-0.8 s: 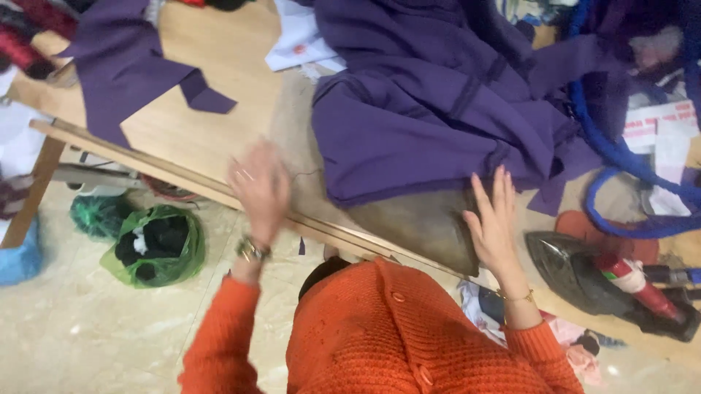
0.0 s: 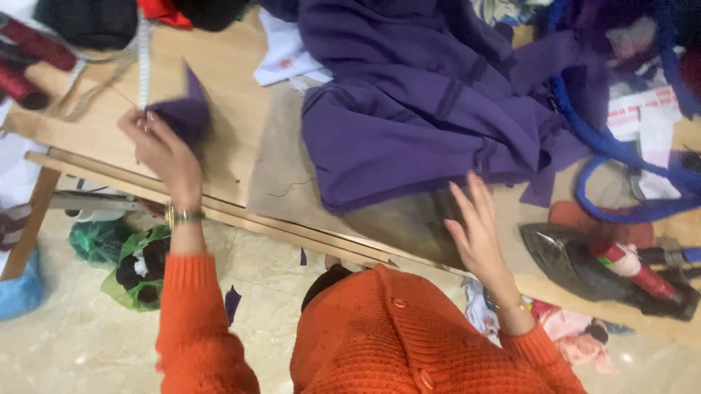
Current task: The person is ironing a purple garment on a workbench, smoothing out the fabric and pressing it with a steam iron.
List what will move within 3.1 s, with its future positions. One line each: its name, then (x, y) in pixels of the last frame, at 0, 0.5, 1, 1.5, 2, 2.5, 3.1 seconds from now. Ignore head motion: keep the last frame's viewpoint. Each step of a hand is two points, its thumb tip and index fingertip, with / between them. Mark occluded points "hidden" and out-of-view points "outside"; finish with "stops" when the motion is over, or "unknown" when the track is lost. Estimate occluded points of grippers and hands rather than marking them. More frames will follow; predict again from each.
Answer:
small purple fabric piece: (182, 115) (415, 286) (444, 258) (462, 245) (470, 216) (459, 201) (458, 199)
left hand: (152, 119)/(158, 118) (431, 314)/(423, 322) (447, 311)/(447, 320) (454, 242)/(459, 216) (450, 192)/(444, 186) (459, 210)/(464, 184) (473, 205)/(476, 165)
right hand: (447, 218)/(453, 184) (413, 225)/(364, 222) (451, 239)/(428, 238) (462, 246)/(479, 229) (513, 195)/(521, 192) (456, 198)/(468, 163) (585, 271)/(614, 233)

